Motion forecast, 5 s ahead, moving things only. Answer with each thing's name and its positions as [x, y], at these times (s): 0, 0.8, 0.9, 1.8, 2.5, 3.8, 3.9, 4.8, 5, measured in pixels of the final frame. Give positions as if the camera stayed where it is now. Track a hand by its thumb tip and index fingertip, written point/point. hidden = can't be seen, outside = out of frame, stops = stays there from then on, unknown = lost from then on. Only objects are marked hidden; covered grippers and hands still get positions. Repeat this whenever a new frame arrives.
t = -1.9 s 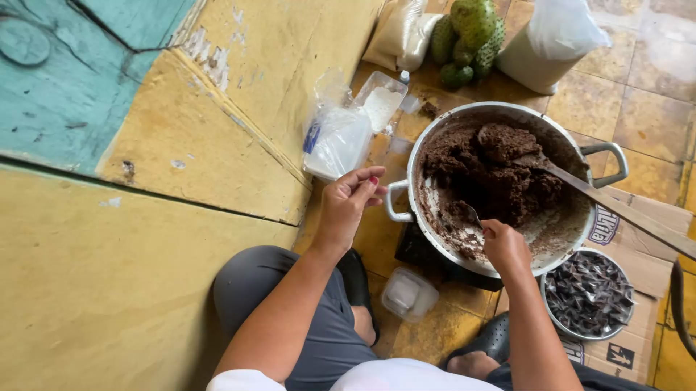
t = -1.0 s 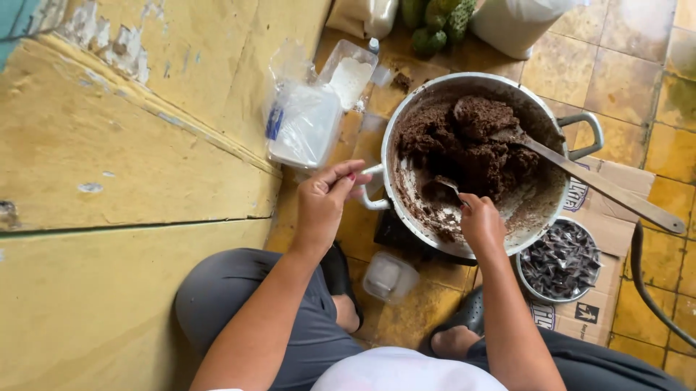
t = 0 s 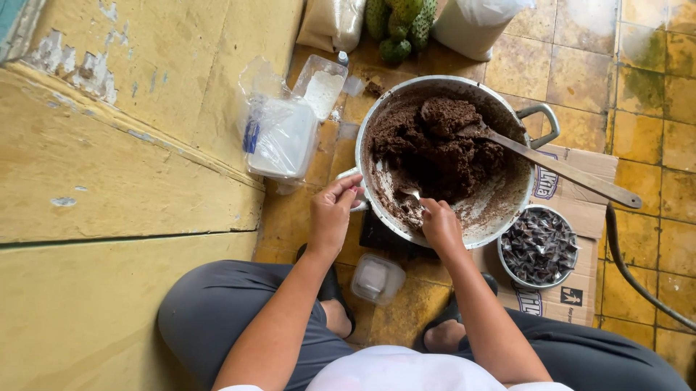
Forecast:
small metal spoon: [418, 198] [424, 201] [424, 204] [396, 193] [391, 202] [426, 209] hidden hidden hidden
small clear plastic wrapper for brown paste: [358, 197] [361, 202] [361, 202] [364, 191] [362, 187] [385, 204] [394, 212] stops
left hand: [354, 190]/[361, 176] [356, 193]/[364, 178] [356, 193]/[365, 177] [359, 198]/[357, 174] [352, 193]/[345, 165] [374, 215]/[376, 186] [379, 218]/[382, 191] [381, 215]/[376, 183] [377, 212]/[375, 184]
right hand: [427, 215]/[420, 205] [440, 220]/[428, 210] [436, 221]/[427, 215] [413, 214]/[401, 193] [399, 218]/[394, 198] [433, 212]/[423, 204] [423, 206]/[413, 196] [408, 213]/[409, 195] [404, 214]/[405, 198]

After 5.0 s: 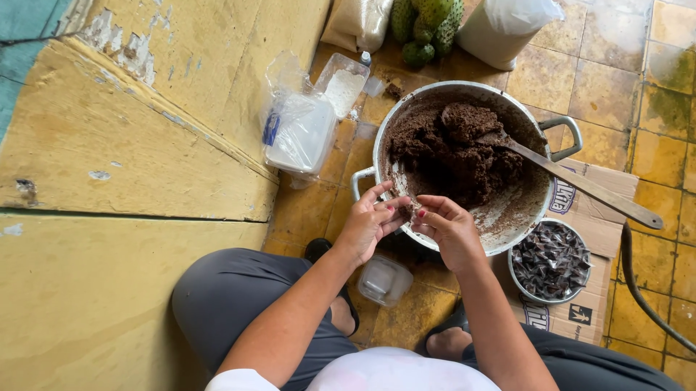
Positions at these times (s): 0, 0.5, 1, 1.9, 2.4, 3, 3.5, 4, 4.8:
left hand: [392, 210]/[391, 181] [394, 213]/[394, 185] [397, 213]/[394, 188] [394, 210]/[393, 181] [391, 209]/[394, 180] [408, 224]/[410, 194] [417, 222]/[418, 203] [407, 207]/[408, 197] [412, 212]/[415, 202]
right hand: [419, 213]/[421, 198] [422, 219]/[418, 206] [425, 221]/[416, 204] [427, 221]/[407, 201] [426, 219]/[404, 206] [430, 216]/[413, 199] [429, 221]/[418, 206] [426, 217]/[425, 212] [424, 215]/[427, 188]

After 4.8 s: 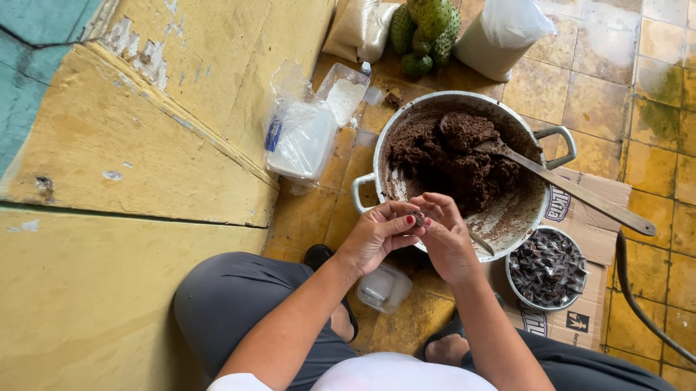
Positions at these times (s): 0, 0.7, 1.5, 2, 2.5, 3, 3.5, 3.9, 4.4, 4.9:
left hand: [414, 217]/[417, 208] [415, 218]/[418, 210] [418, 219]/[417, 212] [398, 203]/[410, 203] [407, 215]/[411, 212] [404, 210]/[407, 212] [404, 212]/[408, 212] [402, 207]/[405, 204] [402, 209]/[405, 205] [406, 211]/[409, 206]
right hand: [425, 220]/[428, 194] [428, 218]/[416, 199] [428, 213]/[429, 217] [412, 218]/[415, 209] [422, 216]/[419, 219] [421, 215]/[418, 217] [420, 219]/[421, 211] stops

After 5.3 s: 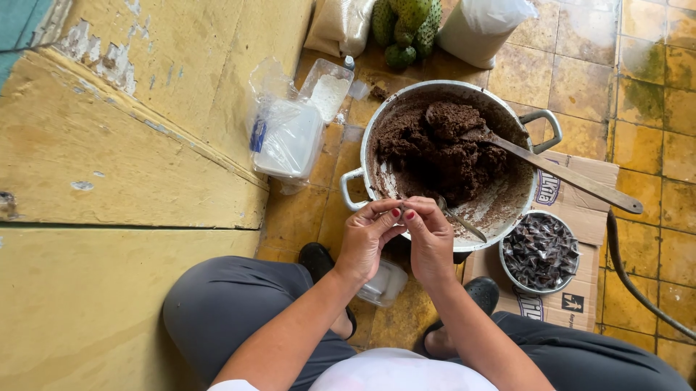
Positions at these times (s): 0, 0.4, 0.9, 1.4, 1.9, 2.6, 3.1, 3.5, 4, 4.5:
left hand: [397, 206]/[399, 200] [399, 207]/[401, 201] [401, 207]/[404, 204] [382, 201]/[390, 199] [400, 213]/[401, 198] [399, 212]/[400, 205] [400, 212]/[401, 206] [394, 209]/[397, 202] [388, 203]/[396, 203] [400, 211]/[402, 204]
right hand: [408, 210]/[405, 203] [409, 210]/[406, 205] [422, 209]/[414, 203] [413, 206]/[407, 201] [417, 207]/[412, 203] [411, 211]/[408, 205] [409, 212]/[405, 207] [425, 207]/[411, 198] [414, 206]/[410, 208] [410, 212]/[407, 211]

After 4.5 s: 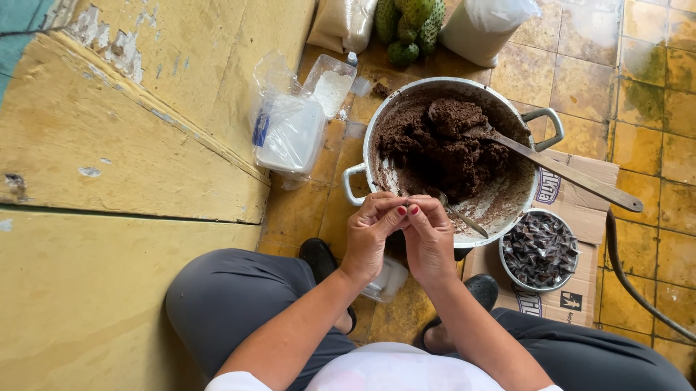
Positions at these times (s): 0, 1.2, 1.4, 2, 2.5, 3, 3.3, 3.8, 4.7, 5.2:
small clear plastic wrapper for brown paste: [407, 205] [405, 203] [404, 205] [410, 212] [479, 200] [533, 280] hidden hidden hidden hidden
left hand: [403, 204]/[404, 198] [400, 200]/[400, 197] [400, 202]/[399, 199] [407, 210]/[406, 205] [424, 208]/[425, 197] [446, 222]/[451, 213] [439, 221]/[445, 211] [428, 209]/[436, 194] [374, 210]/[381, 199] [413, 278]/[423, 269]
right hand: [412, 206]/[409, 205] [408, 205]/[405, 203] [408, 207]/[405, 204] [413, 209]/[409, 207] [495, 197]/[492, 185] [549, 275]/[541, 276] [569, 288]/[559, 290] [481, 275]/[482, 267] [392, 267]/[390, 262] [383, 267]/[386, 267]

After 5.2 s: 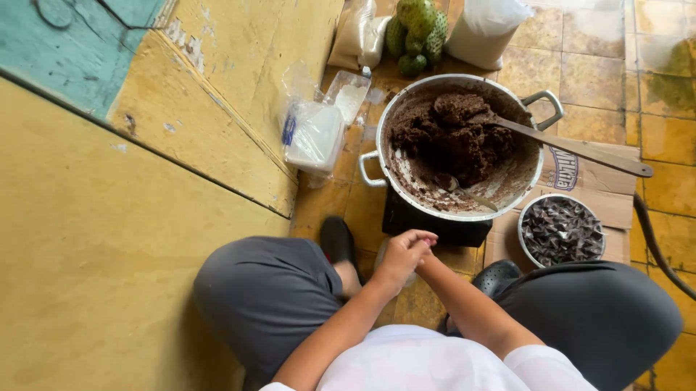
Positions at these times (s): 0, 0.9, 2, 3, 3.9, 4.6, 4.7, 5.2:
small metal spoon: [471, 195] [471, 195] [471, 195] [462, 198] [434, 152] [432, 160] [432, 162] [428, 158]
small clear plastic wrapper sheet: hidden [401, 212] [417, 157] [370, 185] [376, 187] stops
left hand: [425, 243]/[435, 234] [392, 222]/[390, 211] [414, 269]/[411, 274] [365, 182]/[364, 169] [372, 185]/[373, 174] stops
right hand: [404, 254]/[406, 254] [403, 208]/[406, 213] [418, 162]/[417, 168] [468, 208]/[475, 207] [446, 172]/[441, 163] [443, 177]/[438, 171] stops

